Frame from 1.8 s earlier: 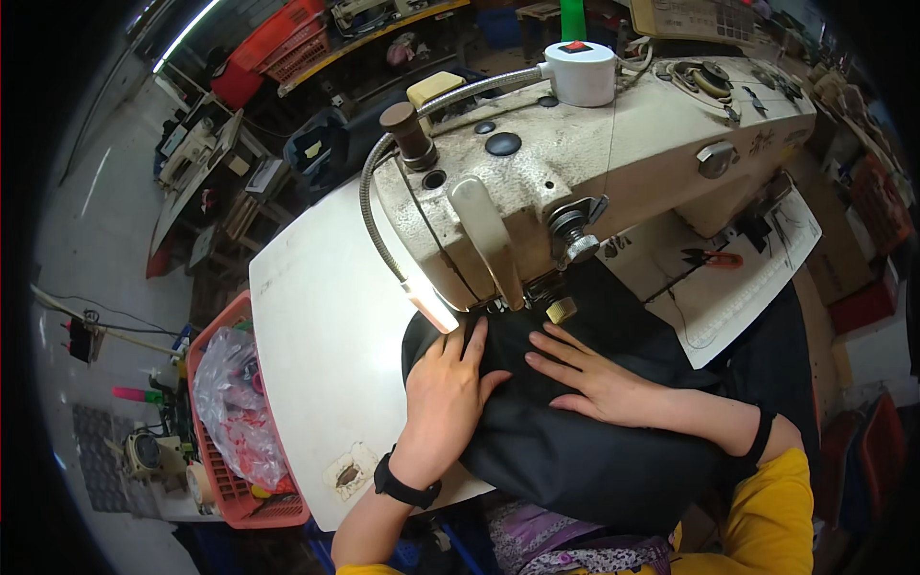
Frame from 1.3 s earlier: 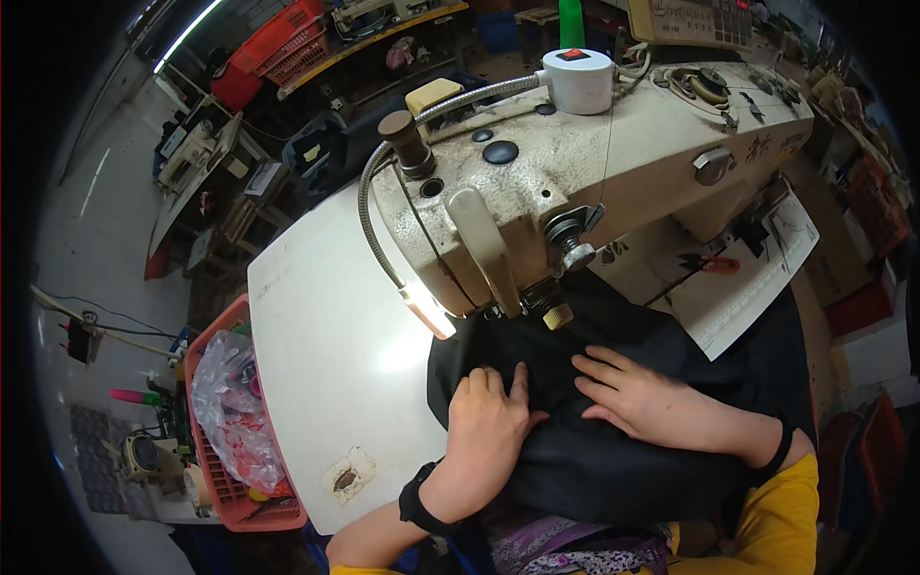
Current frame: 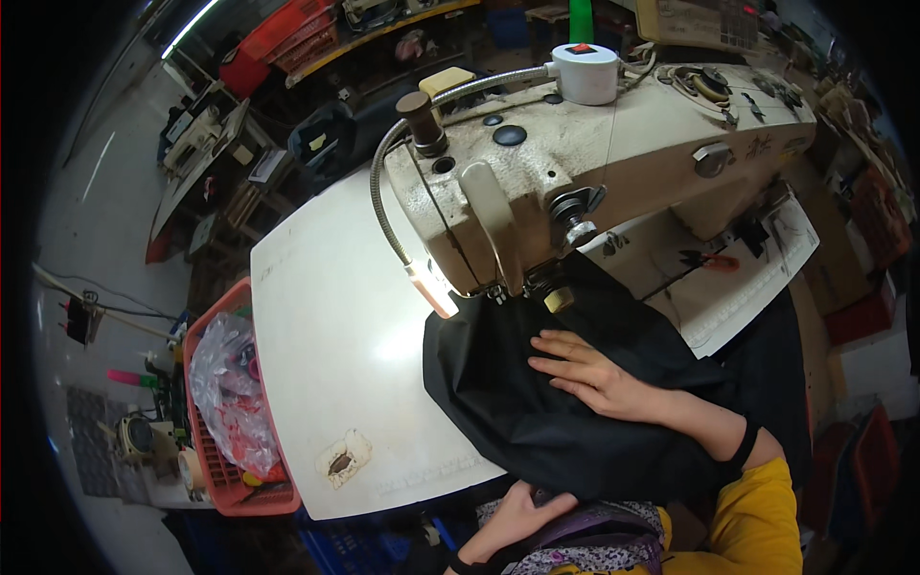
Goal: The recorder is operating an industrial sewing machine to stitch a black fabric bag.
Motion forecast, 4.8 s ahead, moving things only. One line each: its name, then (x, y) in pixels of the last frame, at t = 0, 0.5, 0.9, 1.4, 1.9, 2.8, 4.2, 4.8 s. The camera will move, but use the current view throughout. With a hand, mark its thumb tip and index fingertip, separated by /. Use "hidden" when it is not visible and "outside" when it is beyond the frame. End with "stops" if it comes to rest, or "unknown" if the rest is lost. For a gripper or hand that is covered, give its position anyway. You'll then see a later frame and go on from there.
left hand: (571, 501)/(564, 468) (469, 407)/(500, 391) (453, 406)/(486, 388) (419, 385)/(453, 355) (531, 381)/(515, 360) (529, 382)/(511, 331) (504, 450)/(473, 457) (550, 435)/(529, 366)
right hand: (553, 389)/(528, 363) (558, 405)/(531, 375) (540, 389)/(526, 343) (537, 413)/(519, 368) (550, 414)/(522, 371) (545, 378)/(521, 338) (596, 447)/(575, 423) (592, 428)/(579, 406)

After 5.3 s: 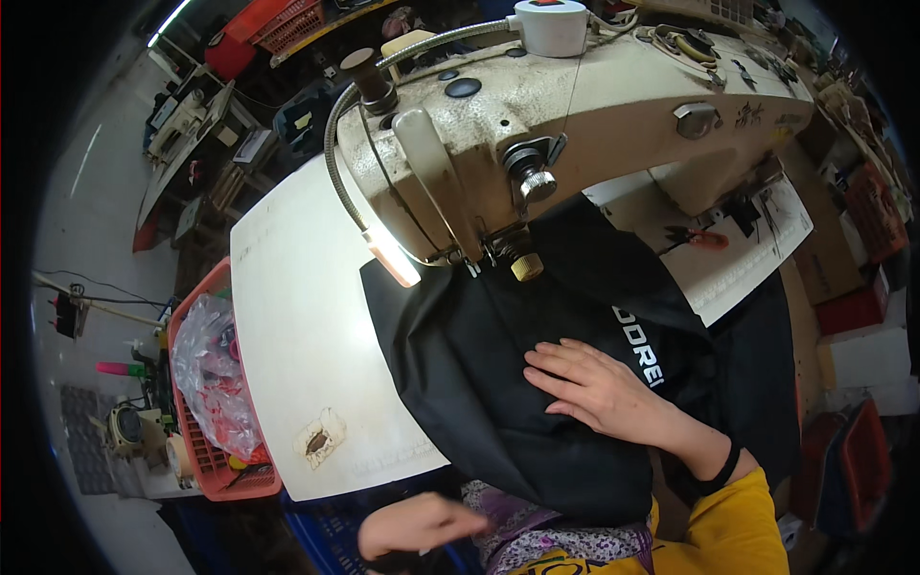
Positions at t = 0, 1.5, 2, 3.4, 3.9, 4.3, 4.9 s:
black fabric bag with white logo: (525, 352) (532, 340) (518, 333) (508, 318) (506, 323) (510, 312) (488, 304)
left hand: (479, 527)/(488, 525) (544, 403)/(505, 335) (510, 367)/(483, 293) (501, 407)/(502, 346) (500, 456)/(518, 441) (527, 416)/(508, 352) (489, 351)/(467, 284)
right hand: (551, 412)/(531, 372) (571, 404)/(544, 387) (544, 361)/(517, 342) (573, 361)/(537, 355) (585, 408)/(556, 390) (584, 403)/(559, 386) (556, 327)/(520, 318)

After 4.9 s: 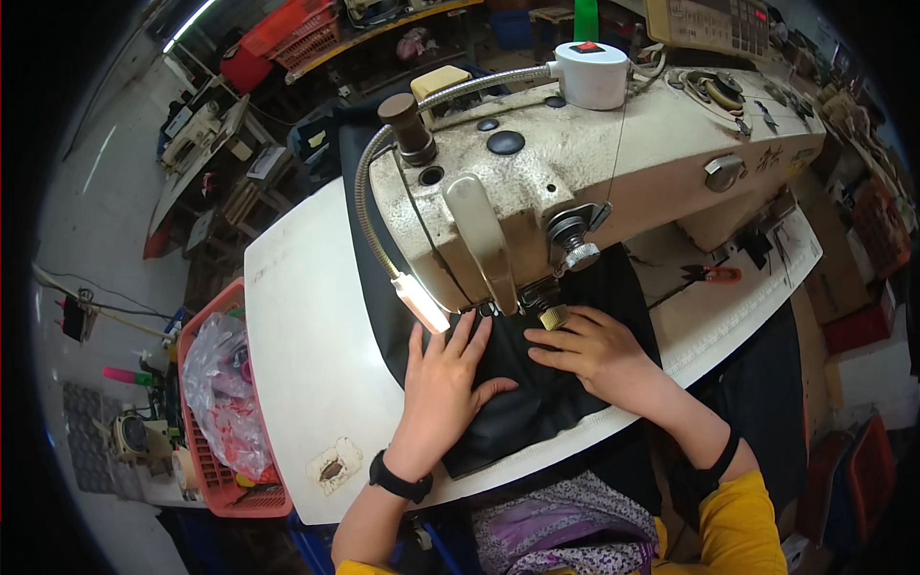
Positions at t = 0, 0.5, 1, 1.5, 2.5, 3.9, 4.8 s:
black fabric bag with white logo: (506, 338) (507, 354) (503, 349) (509, 342) (491, 327) (364, 209) (354, 142)
left hand: (506, 384)/(486, 318) (538, 472)/(514, 461) (502, 453)/(513, 406) (527, 417)/(523, 373) (494, 343)/(464, 299) (461, 319)/(465, 303) (413, 245)/(389, 192)
right hand: (572, 361)/(538, 352) (588, 434)/(575, 417) (586, 432)/(576, 421) (590, 426)/(555, 415) (552, 350)/(518, 339) (543, 315)/(535, 294) (565, 344)/(555, 305)

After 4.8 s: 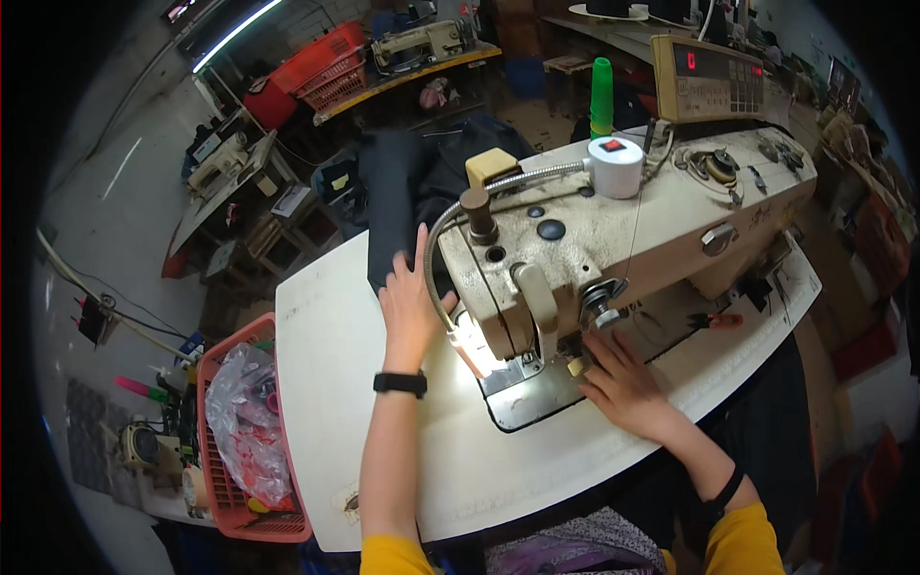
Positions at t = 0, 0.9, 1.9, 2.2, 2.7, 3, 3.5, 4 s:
black fabric bag with white logo: (395, 201) hidden hidden hidden (449, 164) stops
black fabric bag with white logo: (769, 417) (769, 417) (788, 487) (631, 522) (470, 516) (485, 490) (485, 486) (491, 474)
left hand: (441, 297)/(421, 247) (387, 387)/(389, 366) (655, 506)/(678, 485) (374, 561)/(355, 544) (348, 485)/(345, 446) (460, 446)/(495, 411) (455, 430)/(505, 395) (473, 396)/(488, 384)
right hand: (582, 392)/(573, 356) (712, 424)/(714, 418) (840, 524)/(847, 507) (759, 560)/(761, 544) (562, 453)/(555, 432) (563, 431)/(518, 412) (558, 430)/(521, 417) (568, 422)/(537, 401)

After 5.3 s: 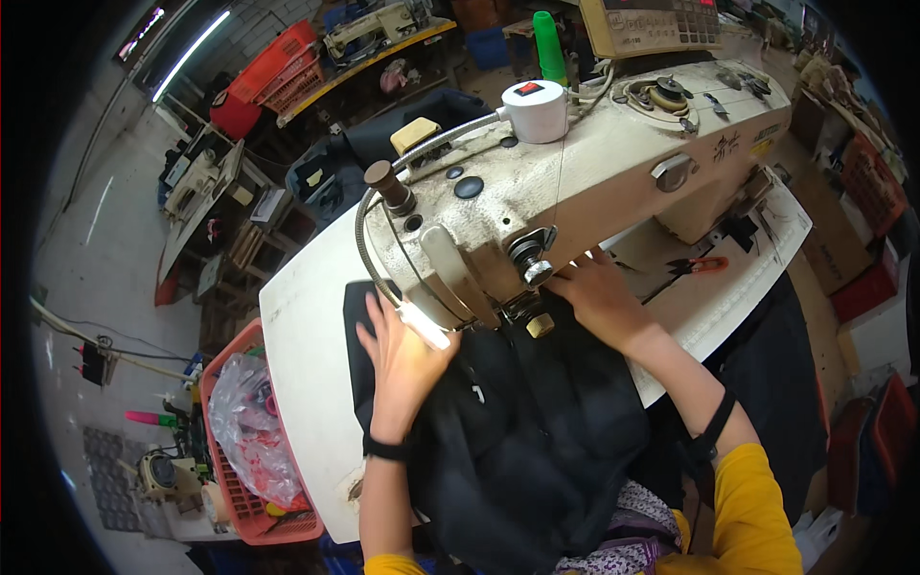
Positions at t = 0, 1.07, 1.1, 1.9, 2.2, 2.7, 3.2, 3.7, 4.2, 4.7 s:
black fabric bag with white logo: (517, 417) (555, 402) (557, 403) (535, 411) (546, 410) (548, 416) stops
left hand: (418, 328)/(403, 287) (448, 380)/(439, 355) (450, 379)/(442, 353) (522, 446)/(494, 452) (550, 416)/(515, 379) (543, 431)/(498, 380) (527, 399)/(505, 359) (533, 408)/(503, 361) (532, 401)/(504, 353) (515, 393)/(497, 353)
right hand: (566, 294)/(540, 273) (590, 383)/(560, 354) (572, 394)/(537, 364) (566, 465)/(536, 414) (586, 473)/(553, 426) (540, 422)/(510, 382) (544, 448)/(533, 401) (545, 401)/(522, 359) (541, 397)/(516, 358) (529, 397)/(510, 359)

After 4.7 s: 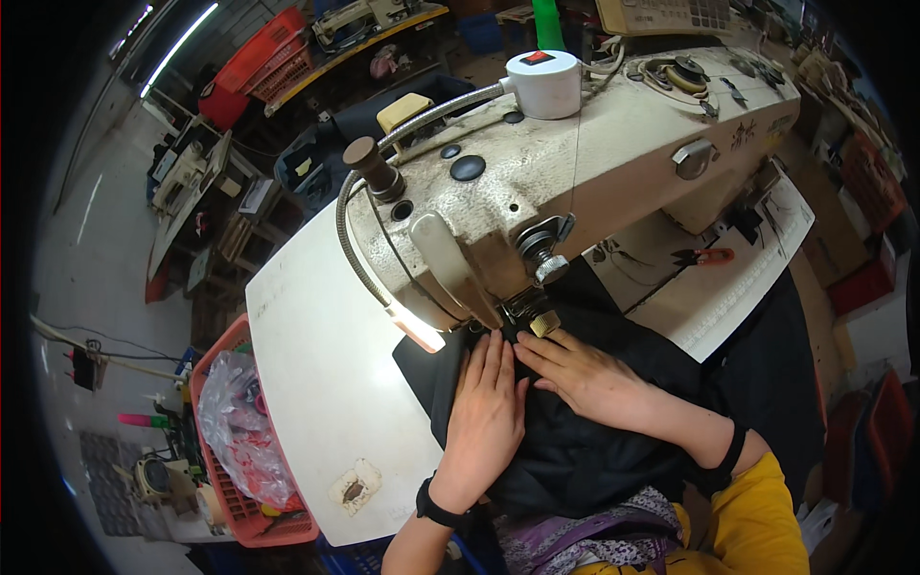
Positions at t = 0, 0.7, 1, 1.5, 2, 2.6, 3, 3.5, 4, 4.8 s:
black fabric bag with white logo: (553, 410) (554, 403) (555, 403) (539, 393) (544, 391) (545, 384) (546, 385) (534, 385) (545, 373) (540, 370)
left hand: (523, 383)/(505, 341) (523, 374)/(506, 334) (523, 375)/(505, 335) (539, 466)/(517, 465) (557, 439)/(518, 378) (565, 472)/(576, 424) (565, 464)/(566, 417) (563, 498)/(553, 476) (562, 433)/(525, 372) (571, 433)/(555, 394)
right hand: (537, 387)/(518, 348) (541, 378)/(517, 339) (540, 376)/(517, 338) (583, 450)/(561, 422) (588, 449)/(572, 419) (617, 439)/(576, 434) (618, 429)/(583, 426) (633, 456)/(594, 450) (615, 426)/(580, 421) (620, 444)/(585, 436)

